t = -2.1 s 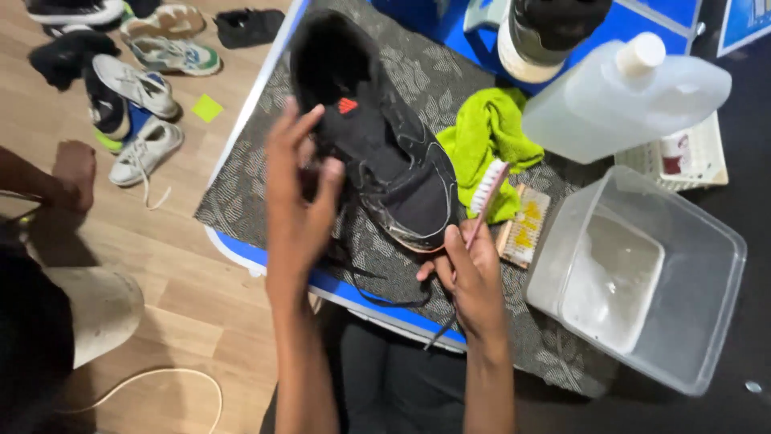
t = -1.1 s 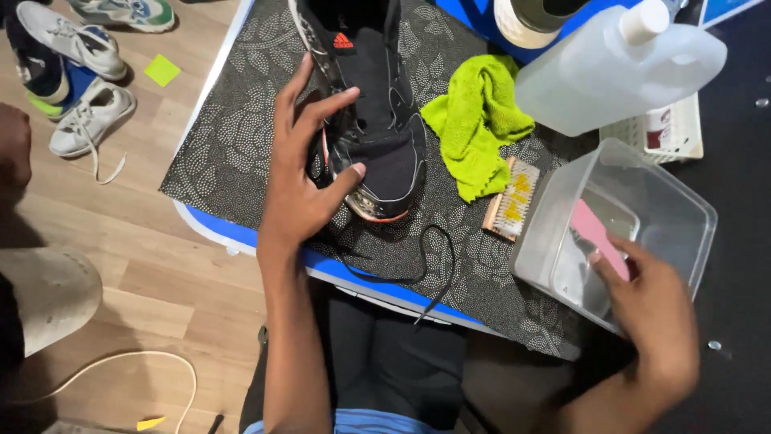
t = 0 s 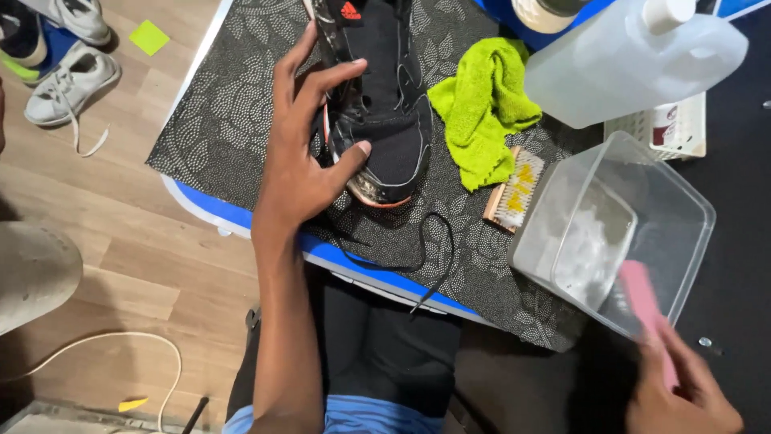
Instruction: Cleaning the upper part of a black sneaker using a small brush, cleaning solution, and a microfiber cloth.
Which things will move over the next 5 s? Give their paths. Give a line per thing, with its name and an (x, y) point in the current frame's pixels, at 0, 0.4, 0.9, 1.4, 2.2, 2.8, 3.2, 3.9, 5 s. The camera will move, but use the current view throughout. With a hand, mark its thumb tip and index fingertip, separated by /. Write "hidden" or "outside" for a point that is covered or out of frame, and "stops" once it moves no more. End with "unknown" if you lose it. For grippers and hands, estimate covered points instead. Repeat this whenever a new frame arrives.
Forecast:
black sneaker with red logo: (372, 64) (373, 68) (377, 67) (378, 74) (361, 75) (359, 77) (359, 79) (356, 81) (362, 83)
pink brush with white bristles: (651, 321) (643, 327) (623, 323) (451, 262) (427, 241) (416, 243) (424, 237) (445, 219) (451, 211)
left hand: (371, 138)/(363, 68) (371, 140)/(327, 31) (382, 139)/(333, 33) (379, 145)/(329, 39) (371, 142)/(321, 41) (369, 148)/(360, 73) (367, 150)/(357, 72) (365, 147)/(357, 74) (359, 152)/(359, 76)
right hand: (650, 336)/(661, 313) (647, 343)/(656, 323) (629, 336)/(638, 318) (461, 285)/(468, 263) (426, 263)/(441, 248) (416, 265)/(431, 248) (432, 253)/(444, 235) (464, 224)/(487, 214) (471, 215)/(503, 198)

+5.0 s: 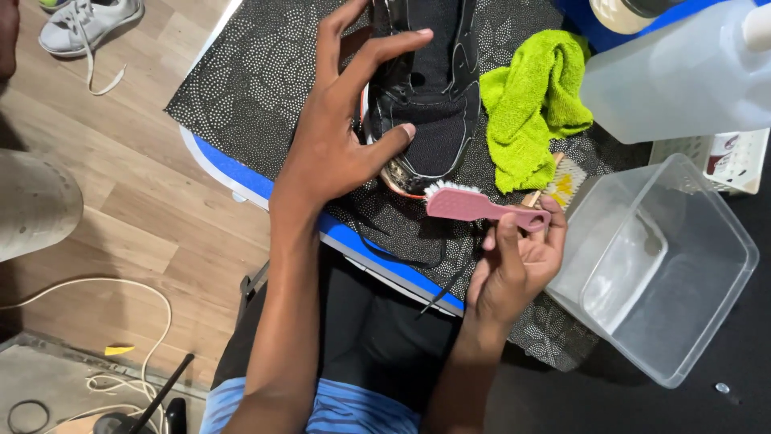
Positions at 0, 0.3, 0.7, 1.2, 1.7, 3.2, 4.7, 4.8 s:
black sneaker with red logo: (424, 51) (425, 50) (427, 52) (429, 53) (419, 53) (455, 36) stops
pink brush with white bristles: (484, 209) (479, 208) (486, 210) (465, 206) (491, 201) (465, 207) (478, 205) (444, 206)
left hand: (404, 130)/(423, 41) (408, 131)/(425, 37) (405, 131)/(426, 41) (407, 129)/(427, 37) (405, 133)/(422, 39) (428, 128)/(441, 38) stops
right hand: (507, 216)/(543, 203) (513, 213)/(552, 188) (520, 213)/(559, 194) (498, 204)/(532, 179) (522, 197)/(561, 175) (500, 213)/(527, 188) (513, 210)/(546, 186) (480, 207)/(505, 180)

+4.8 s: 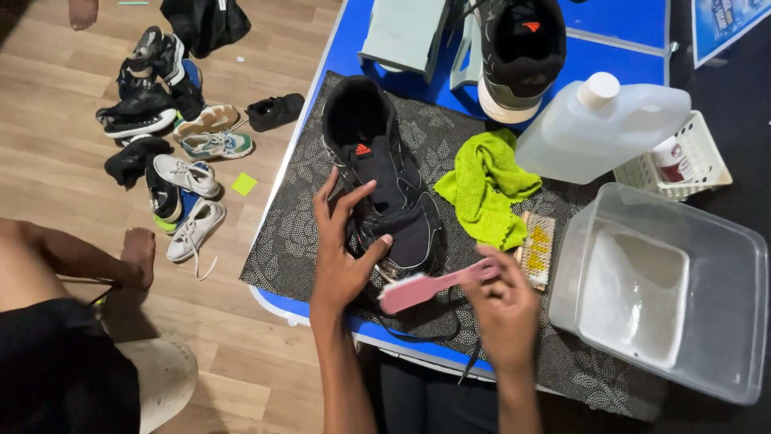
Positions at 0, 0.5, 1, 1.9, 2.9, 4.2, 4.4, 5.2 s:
pink brush with white bristles: (438, 283) (455, 275) (468, 269) (443, 279) (425, 292) (462, 264) (430, 279) (447, 297)
left hand: (388, 238)/(374, 186) (390, 235)/(370, 182) (392, 237)/(370, 181) (395, 236)/(371, 181) (361, 218)/(371, 185) (392, 225)/(370, 182) stops
right hand: (463, 275)/(480, 247) (480, 267)/(501, 241) (491, 264)/(517, 239) (466, 272)/(493, 248) (452, 300)/(465, 309) (491, 251)/(499, 235) (460, 263)/(460, 250) (447, 337)/(432, 334)

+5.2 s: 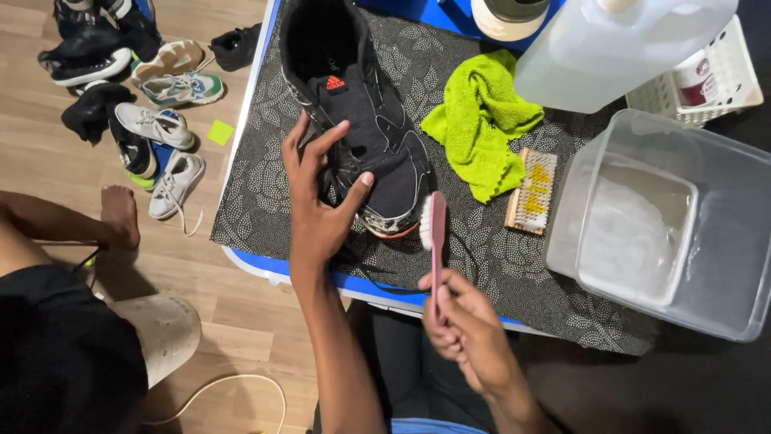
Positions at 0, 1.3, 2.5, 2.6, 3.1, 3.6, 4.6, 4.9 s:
pink brush with white bristles: (435, 251) (425, 223) (419, 229) (399, 267) (386, 283) (401, 254) (393, 278) (412, 241)
left hand: (367, 175)/(345, 128) (379, 183)/(349, 129) (383, 190)/(346, 132) (381, 186)/(351, 133) stops
right hand: (435, 293)/(420, 290) (424, 264)/(413, 276) (416, 260)/(393, 271) (390, 315)/(378, 325) (376, 327)/(364, 344) (390, 297)/(374, 306) (378, 315)/(361, 326) (402, 276)/(386, 283)

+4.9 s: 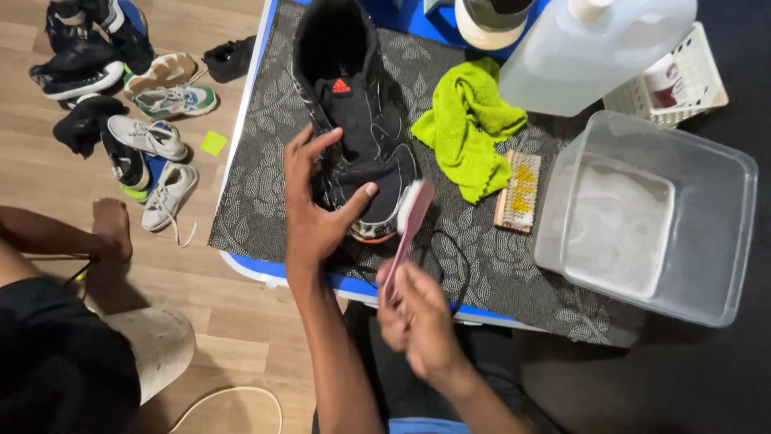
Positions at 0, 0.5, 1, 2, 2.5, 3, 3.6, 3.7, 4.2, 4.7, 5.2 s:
pink brush with white bristles: (406, 239) (412, 234) (437, 238) (423, 248) (434, 248) (406, 250) (403, 249) (429, 238) (414, 246) (425, 242) (434, 242)
left hand: (372, 185)/(340, 135) (373, 186)/(342, 137) (371, 185)/(339, 135) (331, 171)/(337, 135) (374, 185)/(338, 135) stops
right hand: (397, 272)/(381, 280) (401, 262)/(387, 275) (449, 275)/(431, 264) (466, 247)/(461, 244) (477, 246)/(473, 243) (450, 242)/(448, 237) (444, 233)/(442, 226) (466, 224)/(465, 219) (454, 236)/(455, 233) (463, 232)/(464, 232) (469, 234)/(467, 232)

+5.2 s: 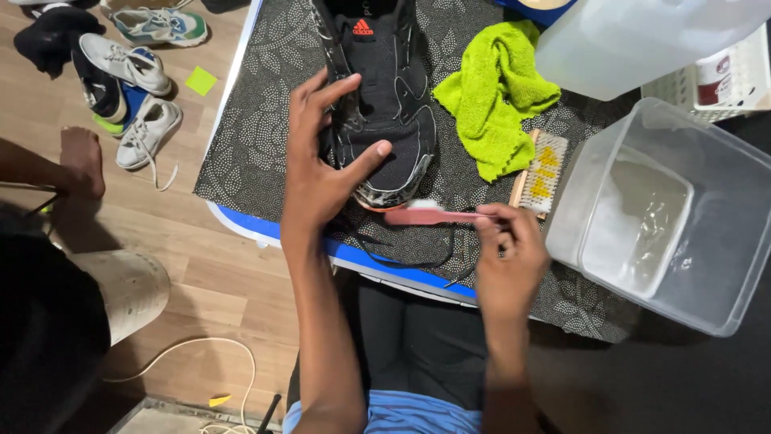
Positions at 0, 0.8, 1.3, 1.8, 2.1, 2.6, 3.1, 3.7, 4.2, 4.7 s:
pink brush with white bristles: (442, 217) (447, 207) (438, 198) (440, 172) (442, 175) (440, 198) (433, 181) (426, 131) (431, 164) (432, 213)
left hand: (388, 144)/(357, 80) (365, 124)/(355, 83) (373, 131)/(355, 80) (369, 130)/(354, 81) (371, 131)/(357, 79) (366, 133)/(353, 79) stops
right hand: (481, 213)/(479, 211) (475, 222)/(474, 216) (450, 226)/(449, 201) (445, 204)/(451, 171) (444, 202)/(447, 183) (444, 229)/(448, 213) (432, 213)/(438, 200) (421, 165)/(429, 151) (432, 191)/(437, 181) (436, 245)/(440, 226)

